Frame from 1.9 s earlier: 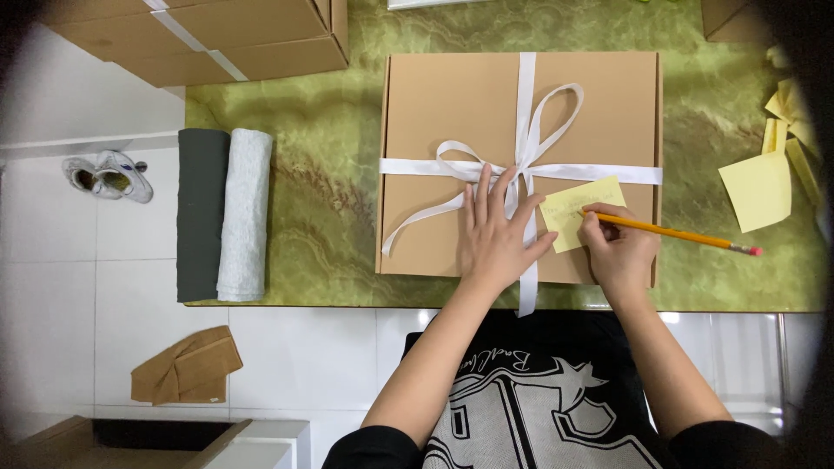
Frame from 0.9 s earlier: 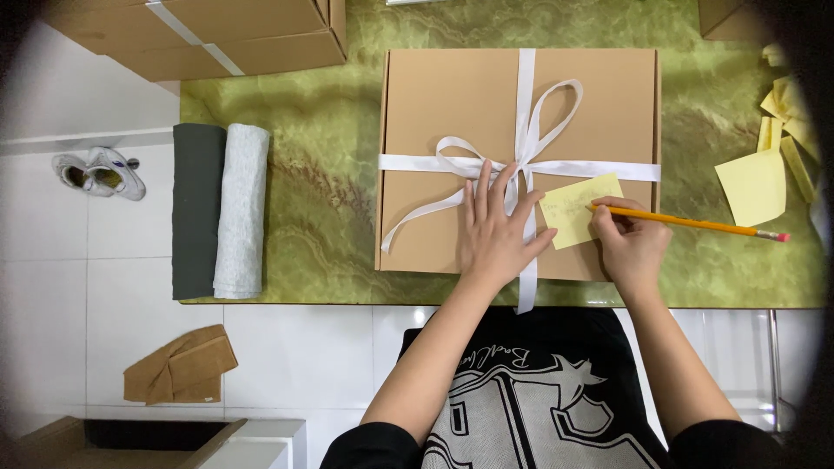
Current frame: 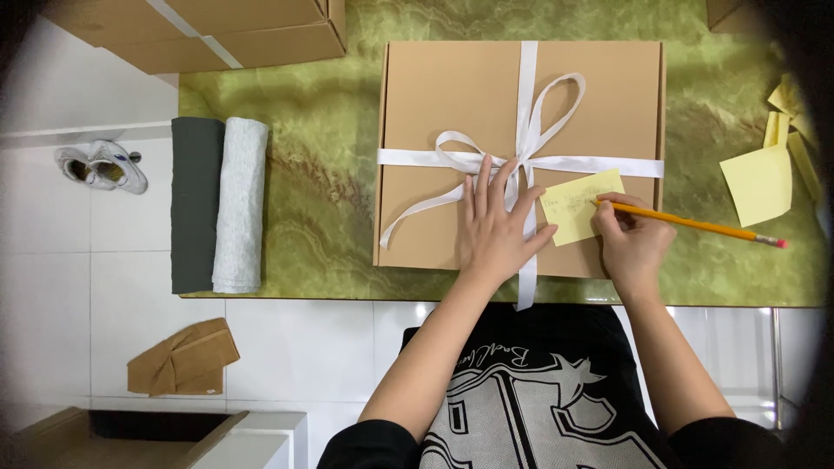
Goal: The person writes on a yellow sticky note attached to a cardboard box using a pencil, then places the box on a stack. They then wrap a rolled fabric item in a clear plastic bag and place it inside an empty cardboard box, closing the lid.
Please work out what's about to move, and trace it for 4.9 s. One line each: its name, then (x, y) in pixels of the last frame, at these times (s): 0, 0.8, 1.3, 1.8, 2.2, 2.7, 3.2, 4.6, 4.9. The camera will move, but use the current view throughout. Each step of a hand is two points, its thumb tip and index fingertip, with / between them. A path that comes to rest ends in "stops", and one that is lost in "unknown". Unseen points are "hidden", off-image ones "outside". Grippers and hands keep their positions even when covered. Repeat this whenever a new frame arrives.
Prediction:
yellow pencil: (688, 223) (687, 228) (699, 221) (699, 224) (700, 224) (705, 226) (707, 226) (763, 228) (763, 228)
right hand: (606, 203)/(600, 200) (607, 203)/(602, 197) (616, 207)/(608, 206) (620, 204)/(612, 202) (623, 203)/(615, 200) (628, 205)/(619, 200) (629, 206)/(621, 203) (635, 196)/(642, 183) (605, 205)/(612, 195)

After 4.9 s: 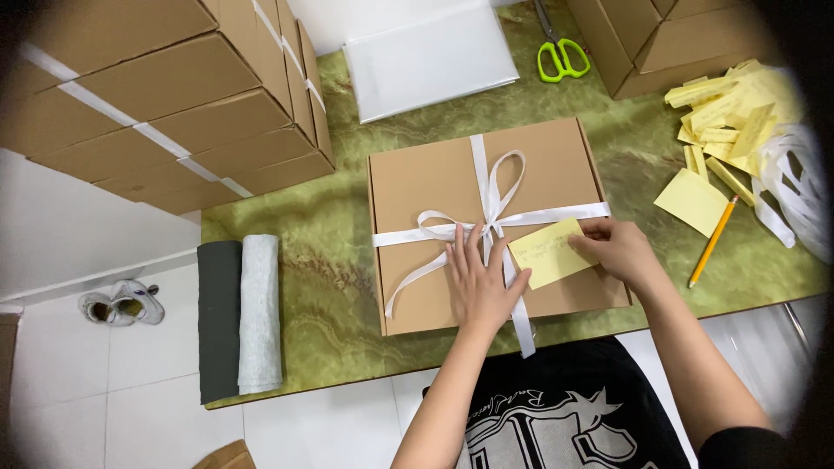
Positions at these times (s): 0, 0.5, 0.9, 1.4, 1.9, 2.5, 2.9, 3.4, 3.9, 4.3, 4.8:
yellow sticky note with writing: (553, 254) (586, 157) (526, 160) (518, 189) (510, 190) (514, 189) (522, 189) stops
cardboard box with white ribbon: (494, 225) (494, 225) (494, 225) (494, 225) (494, 225) (494, 225) (495, 226) (496, 227) (497, 235) (508, 225) outside
left hand: (528, 271)/(504, 240) (523, 226)/(503, 193) (510, 217)/(510, 200) (502, 229)/(491, 204) (503, 230)/(490, 206) (504, 229)/(489, 204) (432, 233)/(423, 217) (362, 294)/(384, 288) (360, 286)/(395, 282) (359, 285)/(393, 283) (73, 297)/(174, 238)
right hand: (569, 246)/(574, 237) (616, 160)/(621, 159) (552, 156)/(557, 149) (537, 186)/(544, 177) (489, 186)/(507, 136) (507, 172)/(529, 131) (593, 242)/(616, 223) (604, 255)/(605, 258) (606, 247)/(593, 249) (631, 234)/(619, 217) (588, 105)/(560, 87)

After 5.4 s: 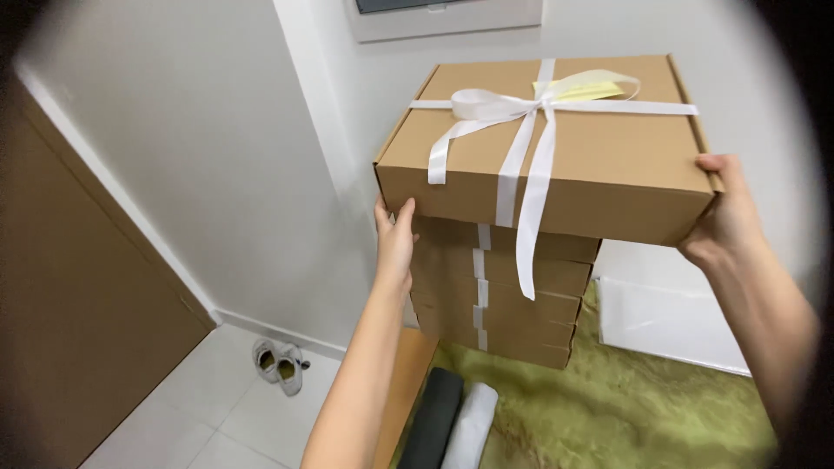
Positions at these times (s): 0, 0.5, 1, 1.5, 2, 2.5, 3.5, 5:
cardboard box with white ribbon: (545, 137) (505, 145) (503, 167) stops
clear plastic zip bag: (667, 323) (667, 323) (667, 323) (667, 323) (667, 323) (667, 323) (682, 339) (698, 407)
left hand: (409, 201)/(388, 186) (407, 192)/(388, 194) (433, 203)/(388, 194) (667, 228)/(667, 206) (665, 394)/(658, 378) (638, 369)/(611, 351) (632, 350)/(619, 357) (634, 363)/(582, 342)
right hand: (700, 162)/(682, 162) (612, 153)/(611, 158) (639, 181)/(628, 183) outside outside (780, 411)/(794, 395) (781, 384)/(802, 382) outside

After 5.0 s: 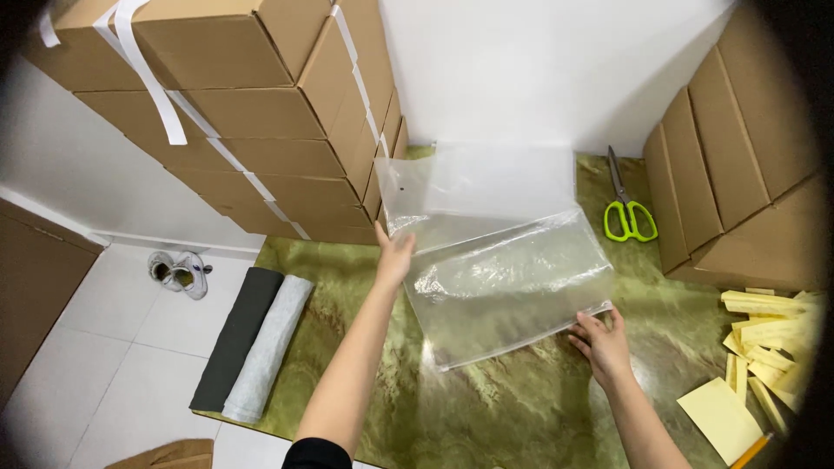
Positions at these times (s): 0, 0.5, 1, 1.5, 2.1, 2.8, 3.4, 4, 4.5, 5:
clear plastic zip bag: (495, 261) (504, 278) (493, 287) (489, 292) (486, 300) (479, 297) (481, 296) (472, 301) (477, 276) (497, 305)
left hand: (413, 237)/(372, 222) (450, 359)/(436, 324) (436, 394)/(427, 364) (442, 394)/(439, 404) (429, 395)/(427, 400) (416, 378)/(412, 364) (439, 384)/(449, 374) (420, 352)/(428, 332) (418, 356)/(427, 339) (358, 347)/(335, 319)
right hand: (579, 314)/(609, 307) (573, 358)/(568, 362) (437, 393)/(434, 405) (440, 393)/(436, 407) (482, 391)/(477, 406) (584, 393)/(575, 409) (556, 401)/(553, 417) (462, 319)/(475, 296) (455, 295)/(480, 247) (471, 358)/(487, 317)

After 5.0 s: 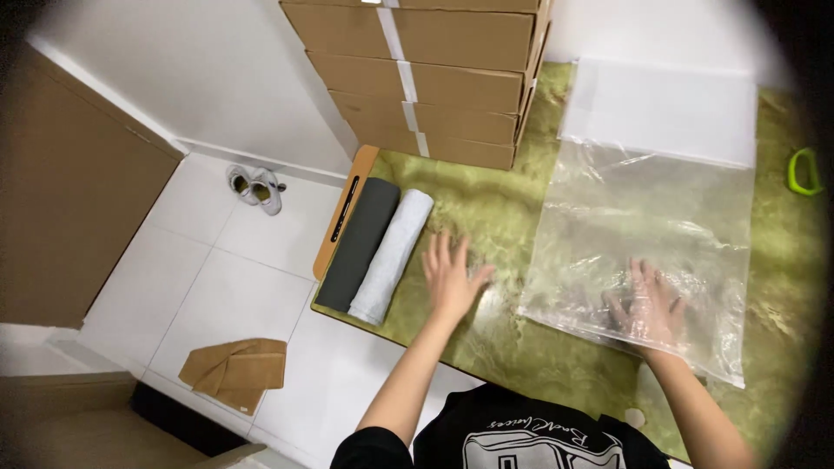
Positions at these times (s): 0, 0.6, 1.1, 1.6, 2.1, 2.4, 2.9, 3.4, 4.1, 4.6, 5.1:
clear plastic zip bag: (645, 248) (636, 260) (642, 258) (642, 258) (632, 251) (631, 251) (650, 254) (660, 258) (644, 263) (638, 257) (617, 246)
light grey rolled fabric: (391, 257) (410, 265) (560, 290) (648, 342) (665, 374) (677, 395) (678, 409) (666, 315) (647, 300) (636, 266) (619, 230)
left hand: (495, 267)/(468, 237) (424, 273)/(395, 256) (581, 293)/(550, 267) (652, 363)/(630, 317) (545, 338)/(547, 329) (538, 325)/(547, 323) (565, 334)/(604, 316) (597, 353)/(631, 346) (543, 312)/(526, 296) (553, 304)/(538, 284) (525, 291)/(508, 273)
right hand: (605, 299)/(631, 258) (576, 371)/(572, 328) (599, 316)/(576, 301) (638, 319)/(645, 322) (653, 345)/(670, 354) (650, 382)/(658, 351) (664, 376)/(673, 369) (686, 314)/(718, 308) (618, 347)/(628, 310) (596, 309)/(601, 275) (632, 274)/(650, 239)

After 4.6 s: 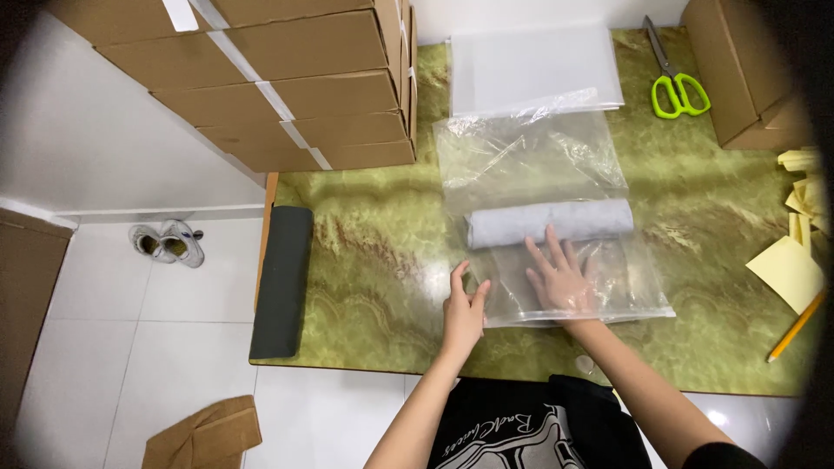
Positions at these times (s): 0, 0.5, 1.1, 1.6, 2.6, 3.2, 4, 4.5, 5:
clear plastic zip bag: (547, 215) (528, 209) (608, 247) (604, 249) (610, 235) (620, 235) (600, 252) (595, 279) (591, 280)
light grey rolled fabric: (550, 223) (525, 194) (613, 234) (609, 239) (611, 170) (618, 138) (621, 151) (608, 171) (604, 174)
left hand: (485, 282)/(468, 266) (458, 278)/(439, 264) (510, 288)/(514, 298) (504, 287)/(506, 297) (515, 282)/(516, 292) (520, 295)/(519, 304) (503, 286)/(506, 294) (496, 326)/(491, 331) (559, 232)/(548, 195)
right hand: (528, 272)/(524, 239) (547, 232)/(554, 195) (604, 284)/(619, 249) (578, 266)/(588, 235) (580, 201)/(593, 194) (595, 174)/(601, 156) (576, 368)/(581, 324) (649, 273)/(642, 253) (609, 209)/(623, 182)

